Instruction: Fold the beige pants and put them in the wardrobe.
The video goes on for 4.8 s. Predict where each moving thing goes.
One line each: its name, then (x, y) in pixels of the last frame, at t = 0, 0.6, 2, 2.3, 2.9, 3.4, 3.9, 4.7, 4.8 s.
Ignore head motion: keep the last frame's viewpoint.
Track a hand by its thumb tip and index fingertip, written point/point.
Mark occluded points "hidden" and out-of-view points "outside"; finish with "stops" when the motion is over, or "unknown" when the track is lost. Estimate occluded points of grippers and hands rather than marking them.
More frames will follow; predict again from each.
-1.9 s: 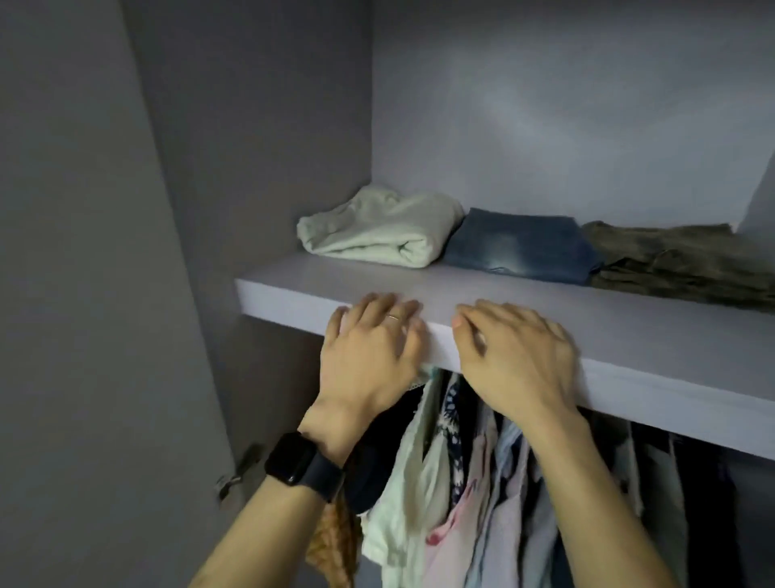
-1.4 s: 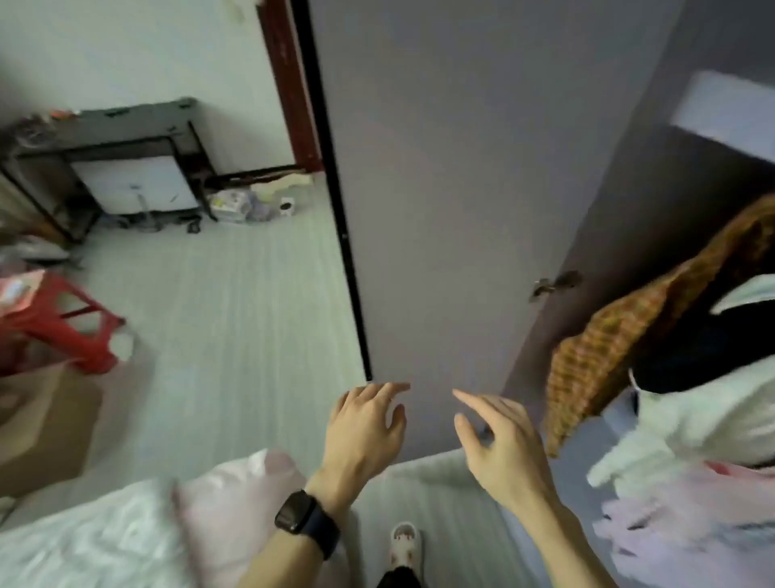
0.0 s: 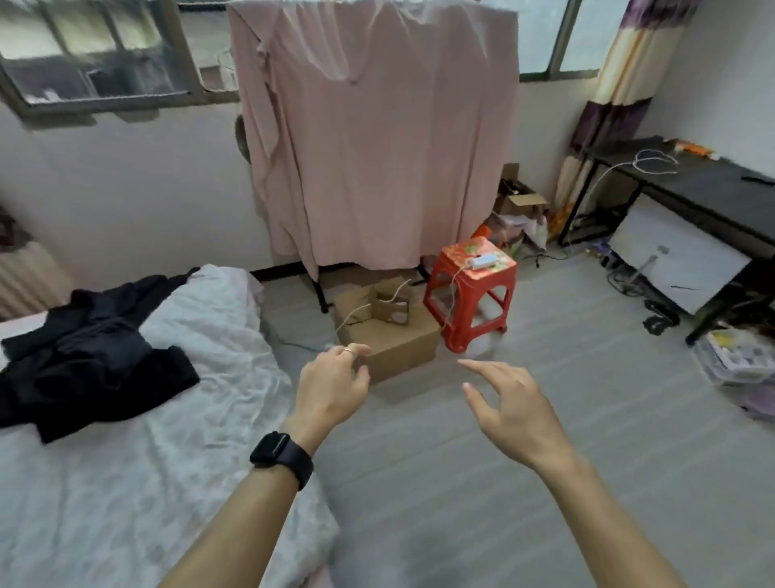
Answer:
beige cargo pants: hidden outside outside outside outside (37, 512) (87, 511) (102, 483) (93, 482)
left hand: (363, 365)/(370, 347) (224, 364)/(219, 350) outside outside outside (194, 528)/(206, 527) (137, 557)/(139, 554) (64, 480)/(34, 516) (75, 471)/(34, 501)
right hand: (465, 385)/(458, 359) (328, 322)/(312, 307) (14, 428)/outside outside outside (80, 501)/(81, 500) outside (71, 461)/(85, 455) (45, 442)/(67, 444)

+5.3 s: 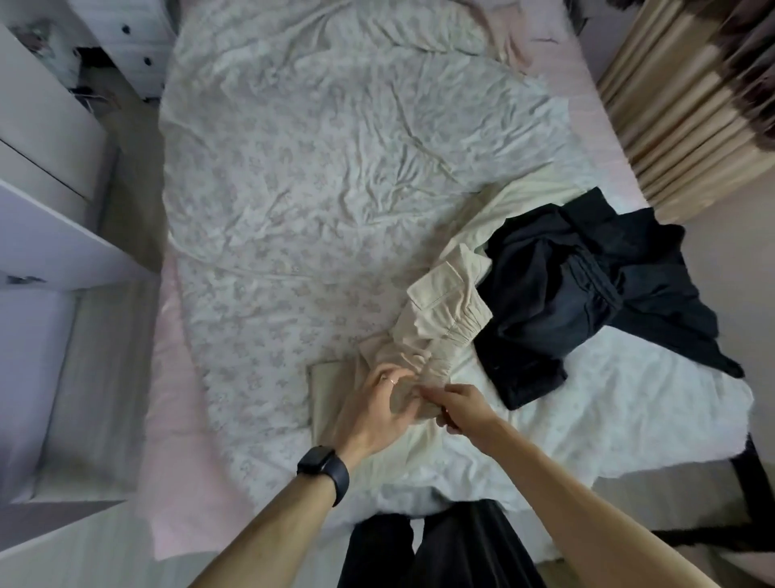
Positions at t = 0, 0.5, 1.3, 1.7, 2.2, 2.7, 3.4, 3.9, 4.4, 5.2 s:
beige cargo pants: (424, 352) (401, 358) (370, 288) outside hidden outside outside outside outside outside
left hand: (418, 400)/(416, 373) (414, 274)/(410, 257) unknown
right hand: (419, 390)/(427, 408) (500, 348)/(519, 309) (703, 227)/(720, 228) unknown

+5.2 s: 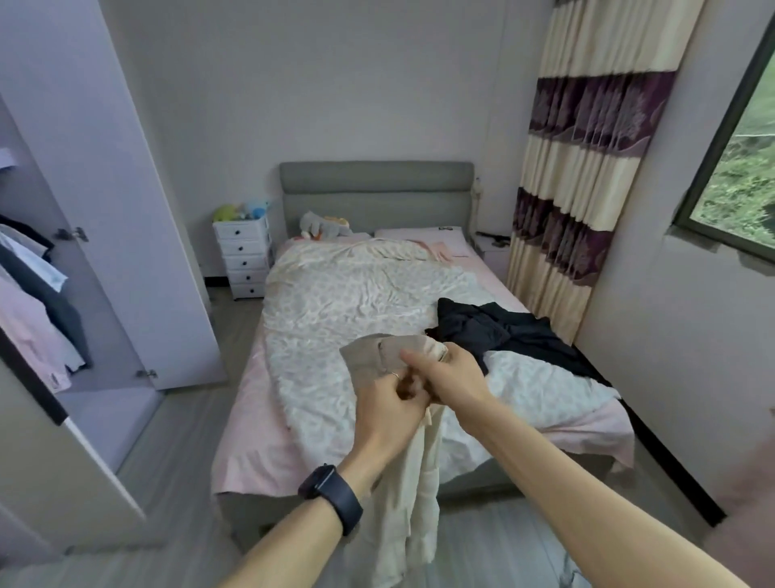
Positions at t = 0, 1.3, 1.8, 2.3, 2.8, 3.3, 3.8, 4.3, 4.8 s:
beige cargo pants: (406, 455) (396, 435) (376, 436) (355, 378) (349, 382) (349, 382) (343, 376) (344, 383) (342, 386)
left hand: (425, 389)/(427, 395) (344, 303)/(321, 318) (297, 316)/(289, 313) (287, 209)/(271, 213) (302, 268)/(297, 265) (326, 312)/(327, 305) (323, 308)/(320, 311) (317, 316)/(316, 314) (325, 311)/(321, 303)
right hand: (402, 350)/(415, 370) (484, 320)/(485, 327) (476, 306)/(485, 301) (411, 202)/(421, 200) (371, 261)/(379, 254) (371, 317)/(373, 315) (348, 315)/(352, 318) (372, 316)/(377, 320) (371, 321)/(377, 315)

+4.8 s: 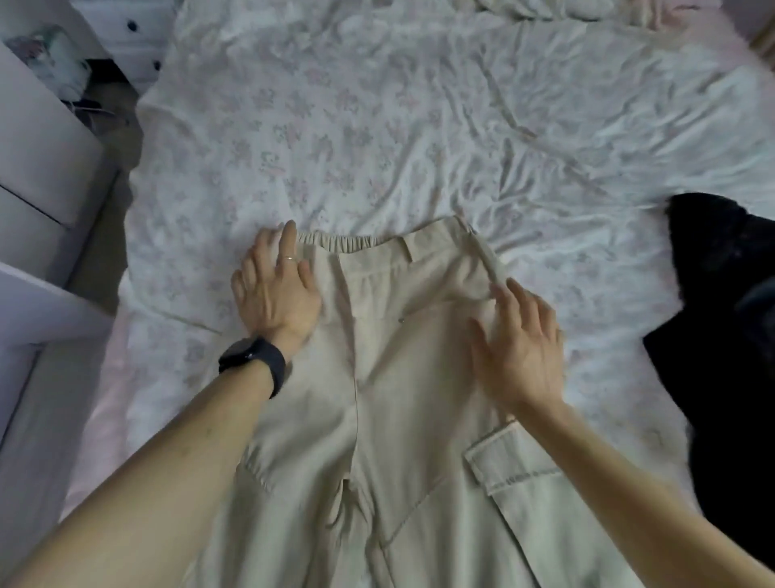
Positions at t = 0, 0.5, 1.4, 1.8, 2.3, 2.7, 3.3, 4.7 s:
beige cargo pants: (381, 449) (381, 449) (405, 508) (397, 520) (366, 495) (384, 466) (347, 488) (338, 507)
left hand: (304, 265)/(291, 229) outside outside outside outside outside outside outside
right hand: (475, 324)/(495, 289) outside outside outside outside outside outside outside

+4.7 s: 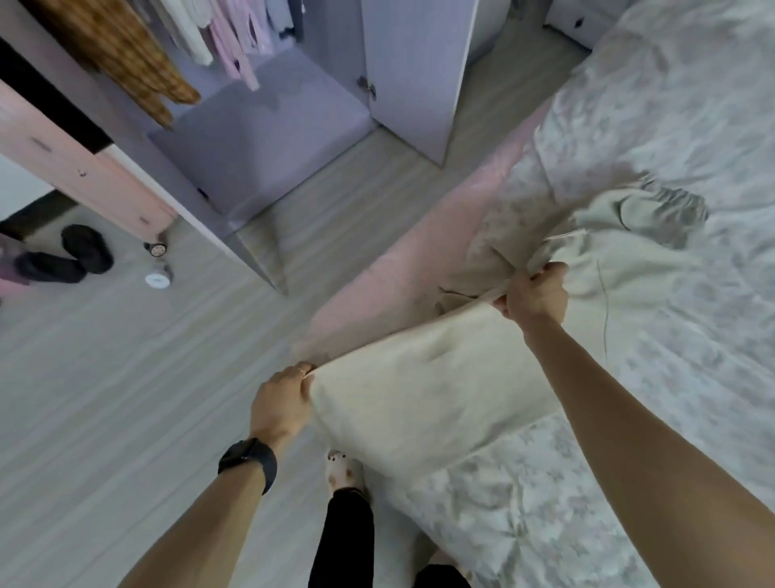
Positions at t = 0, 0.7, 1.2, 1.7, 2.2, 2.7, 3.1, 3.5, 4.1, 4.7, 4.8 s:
beige cargo pants: (503, 346) (498, 336) (498, 336) (543, 290) (706, 313) (687, 314) (685, 305) (674, 307) (662, 317) (626, 330) (621, 332)
left hand: (308, 376)/(315, 373) (464, 291)/(466, 267) (596, 219)/(574, 203) (629, 195)/(617, 196) outside (681, 339)/(678, 325) (689, 328)/(671, 324) (690, 336)/(673, 333) (689, 328)/(671, 327) (622, 299)/(634, 286) (604, 295)/(610, 275)
right hand: (526, 275)/(533, 273) (515, 338)/(544, 326) (664, 288)/(647, 291) (706, 269)/(700, 270) outside/(759, 371) (696, 372)/(678, 361) (729, 336)/(699, 348) (729, 362)/(710, 361) (746, 367)/(734, 367) (720, 382)/(706, 388) (678, 370)/(663, 388)

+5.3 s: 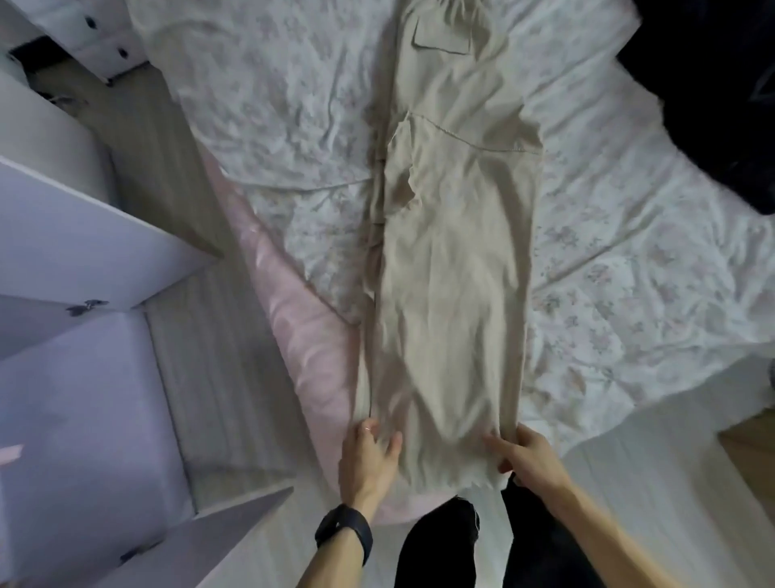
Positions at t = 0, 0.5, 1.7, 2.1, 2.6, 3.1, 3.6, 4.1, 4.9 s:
beige cargo pants: (451, 249) (448, 281) (691, 501) outside outside outside outside outside (601, 306)
left hand: (398, 431)/(380, 422) (349, 467)/(342, 477) outside outside outside outside outside outside (462, 222)/(445, 281)
right hand: (483, 436)/(489, 439) (482, 495)/(483, 511) outside outside outside outside outside outside (763, 118)/outside

